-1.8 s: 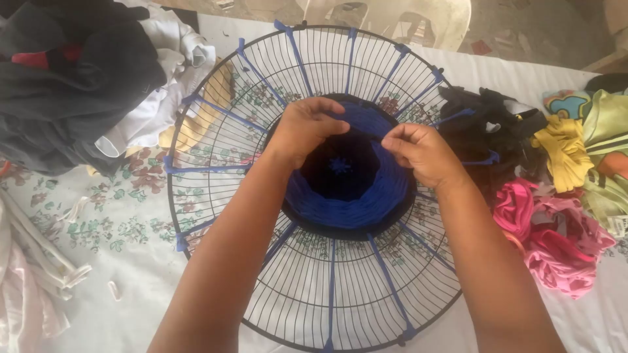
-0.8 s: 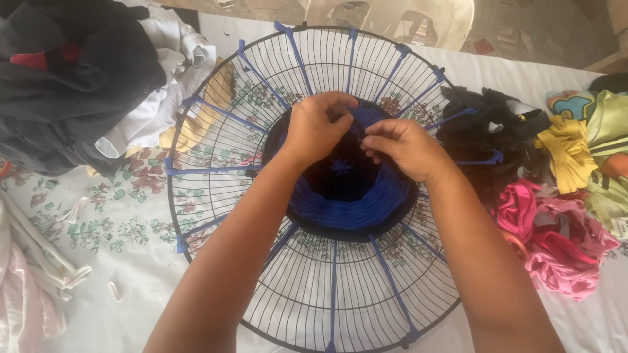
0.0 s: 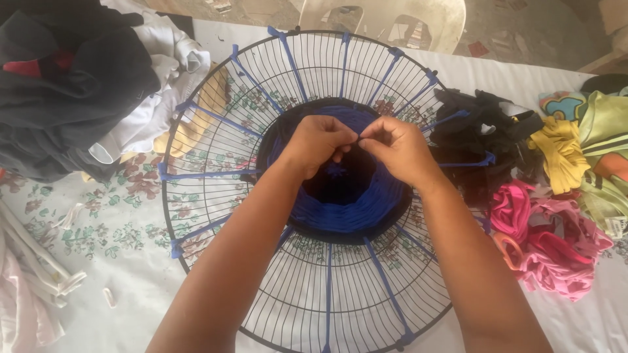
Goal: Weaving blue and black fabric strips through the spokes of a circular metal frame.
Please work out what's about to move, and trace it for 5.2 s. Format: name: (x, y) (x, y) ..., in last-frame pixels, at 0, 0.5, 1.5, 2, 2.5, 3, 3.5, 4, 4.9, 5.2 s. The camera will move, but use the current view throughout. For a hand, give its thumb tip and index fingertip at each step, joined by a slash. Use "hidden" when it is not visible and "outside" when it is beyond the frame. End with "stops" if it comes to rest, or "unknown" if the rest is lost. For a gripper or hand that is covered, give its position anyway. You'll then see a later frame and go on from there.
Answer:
black fabric strip: (357, 140) (354, 141) (416, 107) (409, 132) (407, 123) (409, 115) (350, 62) (366, 65) (359, 69) (358, 66)
left hand: (352, 136)/(350, 139) (335, 124)/(335, 113) (415, 105)/(402, 106) (394, 139)/(389, 125) (393, 133)/(401, 133) (404, 118)/(407, 109) (327, 39)/(332, 38) (348, 43)/(351, 40) (337, 57)/(333, 49) (339, 54)/(333, 45)
right hand: (363, 142)/(363, 138) (374, 153)/(374, 145) (426, 114)/(422, 99) (417, 130)/(412, 123) (407, 135)/(404, 129) (411, 130)/(410, 125) (406, 139)/(405, 125) (410, 139)/(409, 130) (412, 139)/(411, 126) (408, 143)/(412, 144)

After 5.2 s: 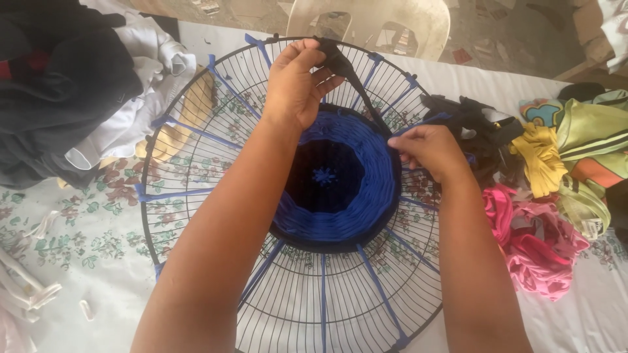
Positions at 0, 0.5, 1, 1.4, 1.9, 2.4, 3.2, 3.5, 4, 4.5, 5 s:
black fabric strip: (341, 67) (365, 83) (371, 129) (382, 136) (386, 146) (390, 140) (367, 127) (369, 124) (367, 103) (371, 88) (366, 100)
left hand: (321, 54)/(315, 45) (350, 63)/(346, 58) (350, 139)/(367, 122) (375, 113)/(375, 113) (391, 114)/(377, 112) (375, 107)/(372, 106) (360, 103)/(353, 105) (367, 100)/(356, 110) (354, 70)/(338, 48) (339, 77)/(331, 62) (353, 112)/(352, 112)
right hand: (392, 143)/(396, 144) (391, 148)/(390, 150) (385, 155)/(383, 149) (384, 148)/(382, 148) (382, 147)/(392, 148) (396, 144)/(394, 141) (377, 144)/(377, 153) (384, 139)/(390, 139) (351, 108)/(360, 76) (377, 84)/(374, 78) (364, 108)/(361, 105)

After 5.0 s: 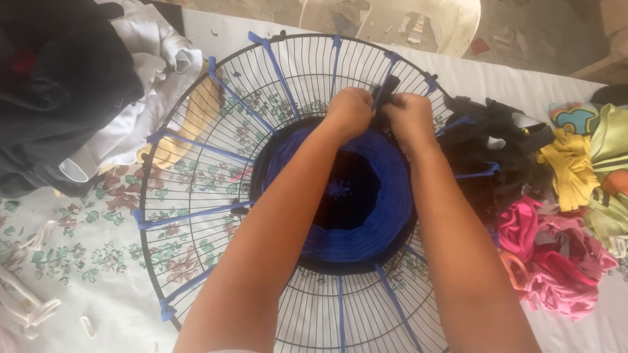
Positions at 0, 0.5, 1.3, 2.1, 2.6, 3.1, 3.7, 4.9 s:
black fabric strip: (386, 98) (373, 95) (316, 93) (296, 82) (308, 78) (309, 98) (278, 102) (236, 146)
left hand: (371, 111)/(370, 110) (367, 108)/(371, 85) (317, 108)/(315, 89) (309, 94)/(304, 87) (288, 89)/(291, 89) (308, 107)/(308, 87) (262, 102)/(273, 84) (253, 154)/(252, 137)
right hand: (383, 107)/(381, 103) (379, 106)/(376, 95) (373, 118)/(378, 116) (348, 117)/(361, 75) (321, 74)/(311, 66) (317, 106)/(311, 103) (340, 115)/(339, 105) (250, 148)/(233, 111)

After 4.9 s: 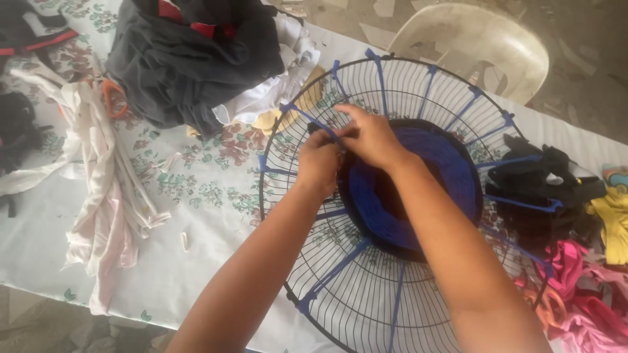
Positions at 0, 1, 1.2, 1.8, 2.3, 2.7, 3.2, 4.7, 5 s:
black fabric strip: (328, 135) (361, 176) (361, 182) (341, 169) (369, 176) (383, 191) (331, 174) (347, 220) (403, 221)
left hand: (339, 146)/(341, 132) (382, 146)/(373, 154) (363, 122)/(354, 125) (357, 133)/(352, 131) (350, 141)/(346, 132) (347, 143)/(347, 140) (351, 147)/(353, 137) (348, 155)/(356, 143) (349, 157)/(355, 145)
right hand: (340, 139)/(335, 107) (362, 184)/(355, 178) (385, 184)/(379, 182) (342, 185)/(341, 177) (386, 181)/(389, 158) (406, 194)/(399, 183) (341, 198)/(335, 191) (369, 229)/(372, 227) (455, 179)/(460, 168)

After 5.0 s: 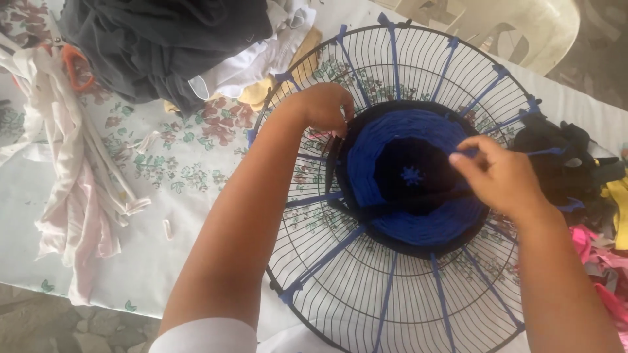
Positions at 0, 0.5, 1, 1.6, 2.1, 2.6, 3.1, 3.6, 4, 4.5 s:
black fabric strip: (397, 205) (394, 207) (394, 200) (407, 210) (430, 181) (390, 182) (352, 225) (366, 237) (456, 207) (454, 206)
circular wire frame with blue and black weaving: (412, 176) (413, 175) (410, 174) (408, 175) (404, 169) (401, 171) (400, 167) stops
left hand: (341, 136)/(348, 121) (338, 139)/(348, 122) (337, 141)/(345, 123) (360, 228)/(364, 227) (350, 240)/(356, 241) (336, 225)/(332, 225) (334, 216)/(334, 217) (339, 218)/(341, 221) (341, 223)/(344, 221) (348, 233)/(344, 233)
right hand: (457, 161)/(462, 147) (354, 251)/(356, 245) (390, 229)/(394, 223) (420, 221)/(419, 193) (458, 163)/(460, 159) (418, 187)/(417, 178) (368, 253)/(362, 248) (388, 256)/(387, 249) (508, 180)/(504, 176) (392, 261)/(402, 250)

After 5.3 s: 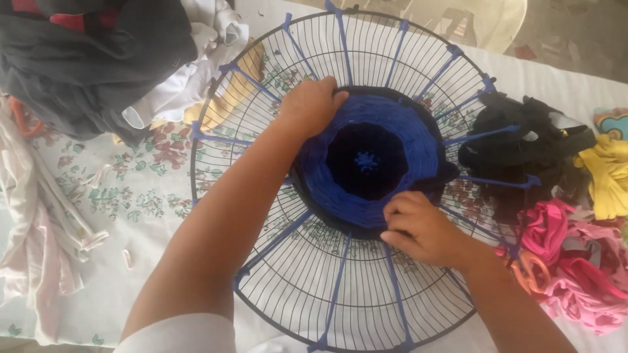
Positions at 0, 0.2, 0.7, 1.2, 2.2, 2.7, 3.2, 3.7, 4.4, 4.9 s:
black fabric strip: (432, 183) (440, 179) (427, 204) (447, 200) (410, 237) (453, 203) (465, 169) (445, 183) (441, 173) (453, 144)
circular wire frame with blue and black weaving: (366, 161) (369, 158) (368, 158) (365, 158) (365, 158) (371, 158) (369, 156) (349, 152) (356, 152) (358, 149)
left hand: (344, 95)/(328, 93) (343, 109)/(336, 75) (378, 240)/(383, 236) (384, 244)/(378, 244) (377, 243)/(372, 243) (373, 242)/(371, 242) (395, 228)/(419, 211) (447, 154)/(447, 155) (452, 153)/(449, 154) (470, 125)/(464, 108)
right hand: (384, 241)/(394, 235) (396, 233)/(406, 234) (409, 216)/(425, 209) (486, 174)/(475, 153) (418, 229)/(421, 220) (464, 208)/(465, 189) (501, 136)/(496, 128) (464, 170)/(460, 163) (455, 171)/(454, 166) (443, 192)/(441, 202)

